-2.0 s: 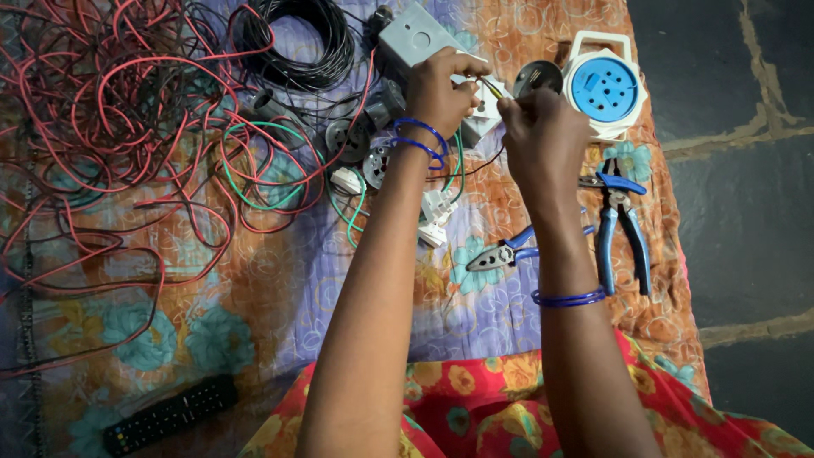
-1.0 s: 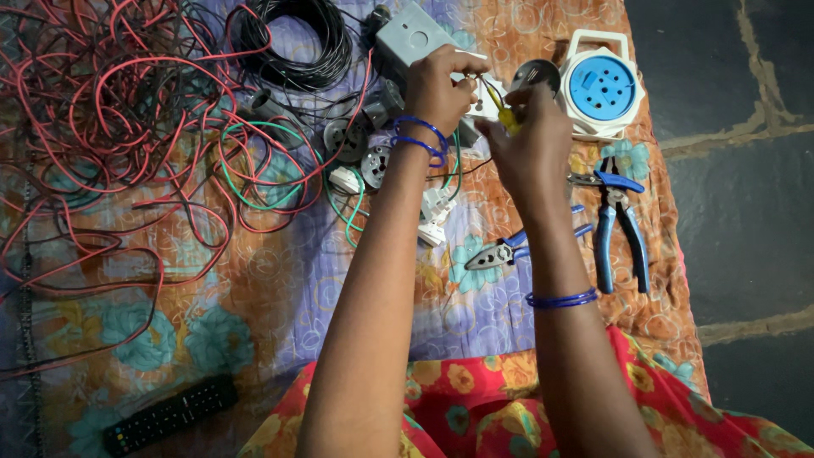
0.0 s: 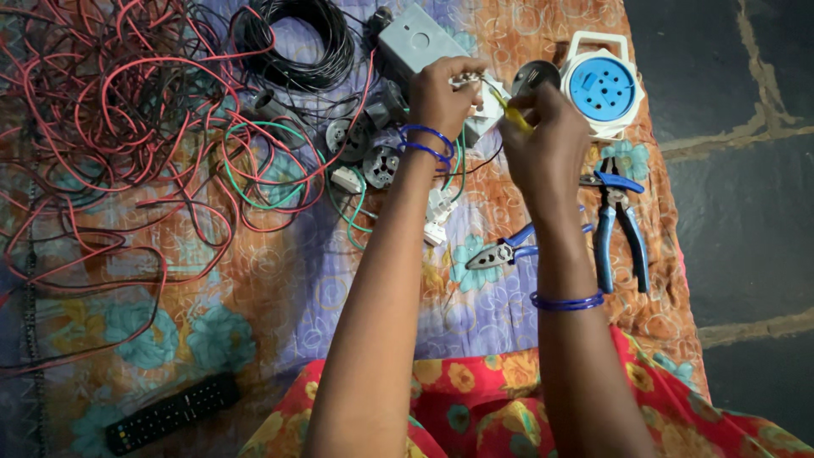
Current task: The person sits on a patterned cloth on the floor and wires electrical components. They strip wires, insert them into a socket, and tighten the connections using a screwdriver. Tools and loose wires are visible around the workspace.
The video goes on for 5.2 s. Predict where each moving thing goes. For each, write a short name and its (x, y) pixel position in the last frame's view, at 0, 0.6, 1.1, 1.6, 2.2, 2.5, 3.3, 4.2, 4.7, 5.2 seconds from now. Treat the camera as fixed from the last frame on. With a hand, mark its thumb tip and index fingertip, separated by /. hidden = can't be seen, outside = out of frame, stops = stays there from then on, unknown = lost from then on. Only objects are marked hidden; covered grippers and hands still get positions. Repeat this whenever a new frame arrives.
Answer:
yellow screwdriver: (513, 113) (510, 113) (508, 112) (489, 100) (495, 104) (498, 119) (513, 118) (513, 114) (490, 104) (499, 109)
green wire: (460, 165) (465, 155) (467, 156) (467, 155) (471, 156) (471, 155) (471, 155) stops
left hand: (474, 84)/(483, 64) (475, 87)/(485, 64) (474, 83)/(488, 63) (480, 79)/(488, 59) (480, 85)/(488, 68) (472, 87)/(486, 66) (474, 85)/(479, 66) (477, 89)/(488, 68) (468, 87)/(486, 63) (455, 44)/(468, 55)
right hand: (510, 117)/(518, 107) (501, 122)/(513, 103) (499, 118)/(511, 104) (488, 110)/(507, 109) (500, 109)/(503, 122) (506, 107)/(493, 128) (498, 125)/(518, 110) (500, 116)/(511, 102) (487, 112)/(492, 112) (492, 118)/(502, 102)

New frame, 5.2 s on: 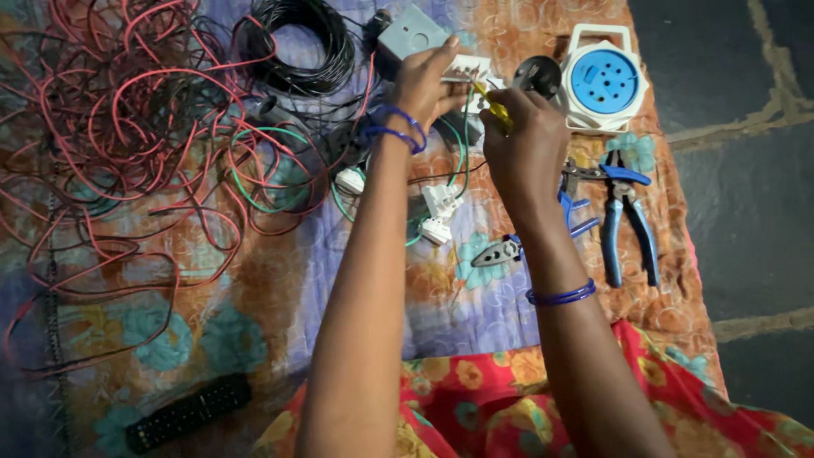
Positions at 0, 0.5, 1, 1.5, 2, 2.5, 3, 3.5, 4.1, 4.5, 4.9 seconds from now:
yellow screwdriver: (493, 104) (492, 100) (491, 100) (485, 94) (481, 93) (481, 90) (480, 93) (475, 93) (501, 106) (497, 102) (499, 97)
small white switch: (466, 69) (469, 65) (471, 65) (468, 66) (463, 62) (467, 63) (466, 60) (463, 67) (460, 77) (468, 86) (470, 88)
left hand: (449, 42)/(464, 52) (463, 55)/(473, 51) (463, 56)/(475, 52) (463, 58)/(475, 56) (458, 53)/(469, 51) (461, 53)/(472, 51) (462, 53)/(471, 46) (460, 56)/(468, 49) (447, 64)/(460, 55) (467, 69)/(469, 68) (466, 72)/(473, 70)
right hand: (487, 114)/(495, 97) (486, 101)/(493, 98) (487, 100)/(493, 100) (488, 102)/(492, 100) (483, 97)/(487, 104) (480, 111)/(483, 107) (479, 104)/(483, 102) (478, 102)/(469, 115) (473, 113)/(478, 111) (472, 110)/(473, 113) (478, 103)/(480, 109)

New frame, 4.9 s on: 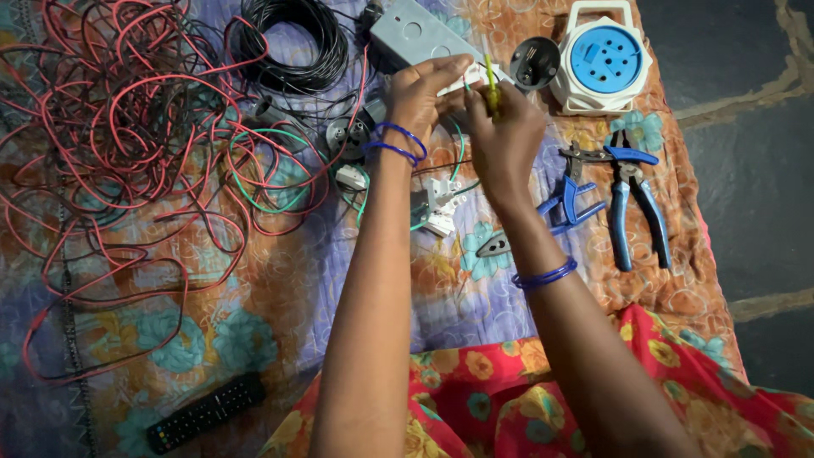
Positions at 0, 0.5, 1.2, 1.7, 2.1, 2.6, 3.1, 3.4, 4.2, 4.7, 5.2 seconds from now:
yellow screwdriver: (492, 87) (492, 82) (496, 78) (480, 87) (498, 82) (498, 75) (506, 78) (508, 77) (498, 82) (516, 72) (514, 75)
green wire: (460, 142) (459, 143) (460, 144) (460, 144) (458, 143) (460, 144) (479, 145) (481, 145) (476, 145) (467, 142) (464, 144)
right hand: (471, 94)/(473, 100) (469, 92)/(481, 97) (477, 86)/(483, 90) (474, 94)/(490, 97) (475, 91)/(480, 95) (477, 82)/(488, 83) (474, 90)/(477, 90) (475, 88)/(478, 90) (471, 94)/(475, 93) (482, 86)/(486, 77) (470, 89)/(486, 64)

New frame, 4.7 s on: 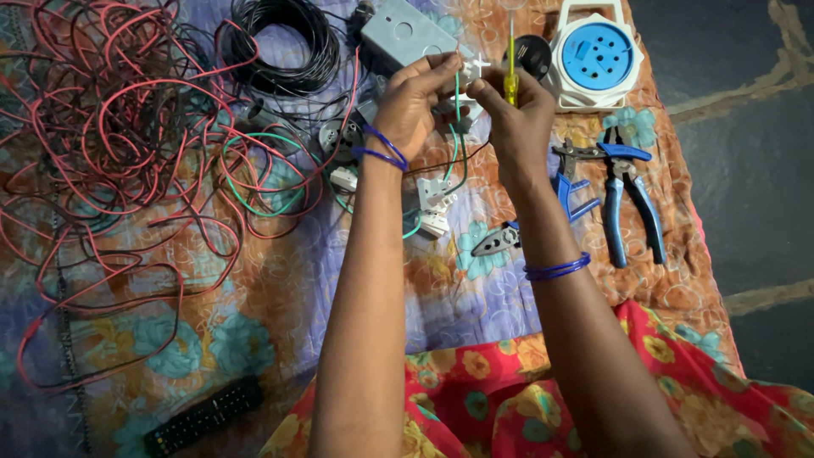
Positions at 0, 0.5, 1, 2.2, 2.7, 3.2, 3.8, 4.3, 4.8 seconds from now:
yellow screwdriver: (511, 69) (510, 72) (499, 70) (501, 91) (493, 92) (488, 102) (487, 98) (486, 95) (470, 88)
small white switch: (468, 70) (469, 65) (458, 72) (442, 72) (455, 73) stops
green wire: (463, 140) (460, 142) (462, 150) (444, 137) stops
left hand: (450, 62)/(458, 61) (447, 65)/(461, 62) (442, 81)/(452, 46) (418, 67)/(422, 41) (434, 67)/(436, 49) stops
right hand: (477, 83)/(481, 75) (465, 87)/(481, 61) (458, 90)/(475, 67) (494, 96)/(501, 77) (485, 100)/(493, 84) (473, 99)/(494, 88) (472, 106)/(500, 90) (474, 101)/(503, 95) (477, 94)/(495, 101)

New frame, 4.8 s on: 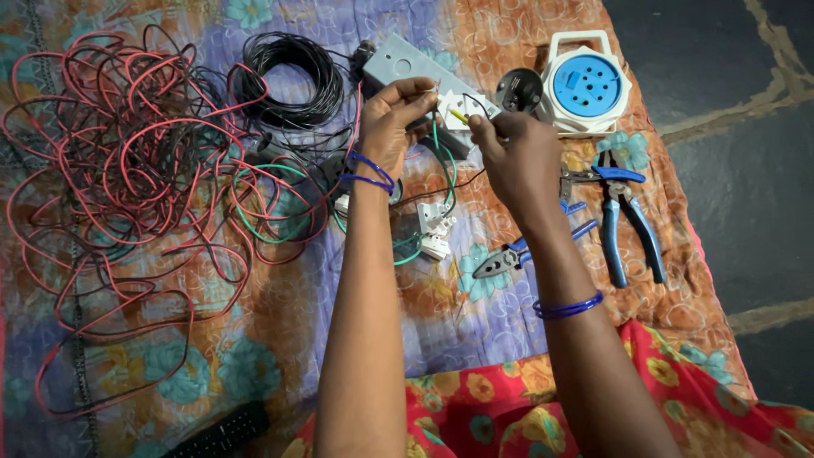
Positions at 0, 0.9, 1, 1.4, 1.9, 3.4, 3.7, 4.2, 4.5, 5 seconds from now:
yellow screwdriver: (463, 118) (483, 114) (490, 116) (504, 111) (507, 106) (530, 97) (505, 85) (466, 89) (471, 78) (477, 44)
small white switch: (448, 107) (453, 97) (464, 100) (460, 101) (451, 115) (480, 99) (447, 93) (425, 75) (419, 67) (417, 68)
green wire: (444, 165) (451, 164) (458, 172) (472, 173) (474, 185) (475, 184) (459, 167) (424, 147) (418, 144) (411, 147)
left hand: (428, 98)/(429, 84) (435, 92)/(437, 75) (438, 91)/(443, 76) (447, 94)/(454, 89) (456, 105)/(458, 102) (480, 208)/(472, 174) (440, 109)/(433, 94) (434, 71)/(444, 81) (425, 72)/(437, 81) (438, 68)/(423, 78)
right hand: (469, 124)/(487, 129) (447, 136)/(468, 126) (457, 132)/(467, 125) (476, 123)/(472, 127) (473, 116)/(474, 120) (501, 105)/(497, 108) (472, 96)/(471, 98) (438, 103)/(437, 103) (446, 92)/(449, 93) (451, 73)/(459, 72)

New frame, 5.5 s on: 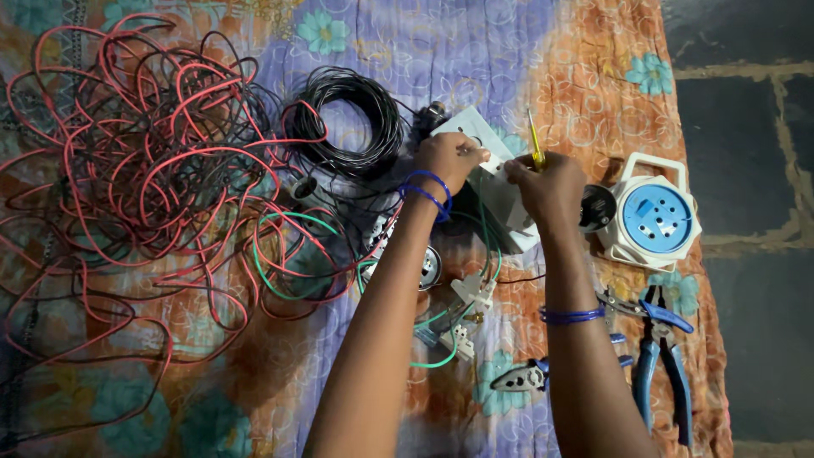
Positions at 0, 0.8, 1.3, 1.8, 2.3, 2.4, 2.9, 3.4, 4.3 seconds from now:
yellow screwdriver: (535, 144) (679, 158) (657, 195) (580, 130) (672, 185) (679, 191) (787, 145) (445, 200) (452, 213)
small white switch: (490, 158) (506, 138) stops
blue and white extension reel: (656, 219) (656, 219) (656, 219) (656, 219) (644, 180) (644, 183) (712, 138) (373, 307) (351, 387)
green wire: (483, 229) (498, 209) stops
left hand: (490, 154)/(477, 152) (505, 141)/(496, 139) (591, 95)/(585, 88) (509, 29)/(504, 21) (468, 132)/(466, 127) (481, 139)/(476, 132) (470, 111)/(463, 80) (381, 240)/(380, 222) (351, 336)/(344, 313)
right hand: (512, 163)/(520, 167) (624, 168)/(629, 171) (627, 204)/(631, 206) (570, 139)/(581, 131) (631, 185)/(662, 189) (632, 193)/(651, 210) (715, 153)/(731, 157) (422, 247)/(433, 211) (428, 222)/(422, 222)

